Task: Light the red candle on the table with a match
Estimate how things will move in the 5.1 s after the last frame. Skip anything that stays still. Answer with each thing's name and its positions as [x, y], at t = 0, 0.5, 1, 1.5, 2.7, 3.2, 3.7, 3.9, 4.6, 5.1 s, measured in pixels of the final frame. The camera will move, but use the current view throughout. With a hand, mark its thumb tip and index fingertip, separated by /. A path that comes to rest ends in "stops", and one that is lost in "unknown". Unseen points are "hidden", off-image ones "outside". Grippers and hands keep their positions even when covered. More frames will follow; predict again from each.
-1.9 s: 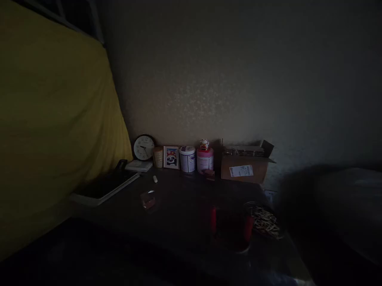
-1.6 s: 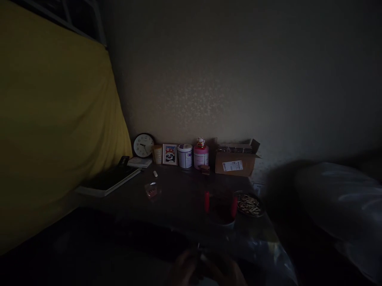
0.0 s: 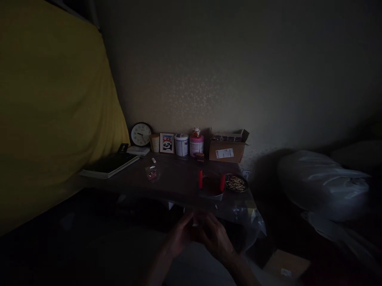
small matchbox: [195, 222] [196, 221] [198, 221] [198, 220] [197, 230] [196, 229] [196, 229] [196, 229] [196, 228] [198, 225]
left hand: [192, 213]/[201, 215] [194, 215]/[203, 213] [197, 216]/[204, 213] [196, 216]/[203, 212] [201, 228]/[205, 237] [202, 234]/[205, 238] unknown
right hand: [200, 229]/[195, 220] [200, 229]/[196, 218] [202, 225]/[198, 222] [200, 228]/[197, 222] [207, 233]/[204, 240] [205, 234]/[203, 235] [203, 235]/[200, 231] [203, 235]/[203, 233] [203, 231]/[197, 227] [206, 221]/[204, 221]

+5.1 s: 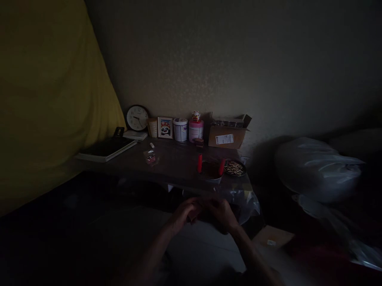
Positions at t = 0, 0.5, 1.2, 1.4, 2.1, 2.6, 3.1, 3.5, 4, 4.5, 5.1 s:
small matchbox: [197, 205] [196, 198] [194, 197] [193, 198] [190, 198] [192, 199] [197, 201] stops
wooden match: hidden [204, 198] [200, 197] [198, 198] hidden hidden [210, 192] [212, 191] [207, 196] [206, 197] hidden
left hand: [197, 205]/[203, 200] [193, 201]/[197, 193] [193, 197]/[195, 191] [192, 197]/[194, 193] [189, 197]/[192, 196] [191, 196]/[195, 193] [198, 198]/[201, 193] stops
right hand: [205, 202]/[203, 202] [208, 200]/[206, 201] [202, 199]/[202, 201] [201, 199]/[200, 202] [195, 205]/[196, 206] [198, 204]/[198, 207] [210, 196]/[211, 195] [215, 192]/[214, 191] [210, 196]/[208, 199] [208, 199]/[206, 200] [209, 199]/[207, 200]

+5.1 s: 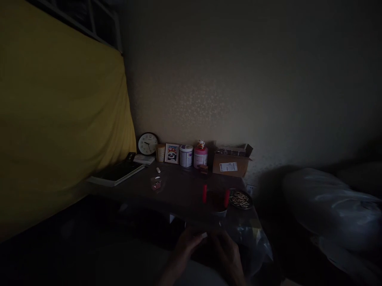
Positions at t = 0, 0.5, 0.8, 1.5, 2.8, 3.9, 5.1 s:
small matchbox: [202, 236] [201, 233] [202, 237] [202, 236] [188, 228] [187, 220] [188, 221]
wooden match: hidden hidden hidden [209, 239] [226, 220] [218, 201] [210, 185]
left hand: [202, 235]/[204, 228] [202, 233]/[205, 228] [202, 236]/[206, 233] [201, 235]/[203, 231] [187, 227]/[188, 223] [188, 219]/[187, 217] [188, 219]/[187, 219]
right hand: [213, 236]/[211, 237] [218, 236]/[215, 237] [220, 236]/[218, 238] [217, 242]/[212, 237] [233, 224]/[230, 226] [224, 203]/[222, 204] [216, 189]/[214, 190]

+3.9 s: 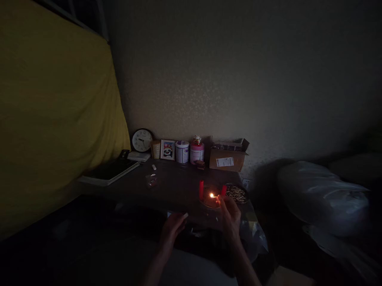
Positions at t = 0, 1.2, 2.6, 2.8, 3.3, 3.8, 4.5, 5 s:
small matchbox: [184, 217] [185, 218] [185, 218] [185, 218] [187, 220] [187, 220] [188, 221] [198, 226]
wooden match: [215, 197] [207, 182] hidden [206, 180] [249, 188] [235, 193] hidden hidden
left hand: [185, 216]/[183, 214] [185, 216]/[184, 216] [186, 216]/[185, 216] [186, 216]/[185, 216] [186, 218]/[186, 216] [187, 219]/[186, 218] [188, 220]/[187, 220] [199, 231]/[197, 230]
right hand: [221, 199]/[219, 200] [212, 185]/[211, 186] unknown

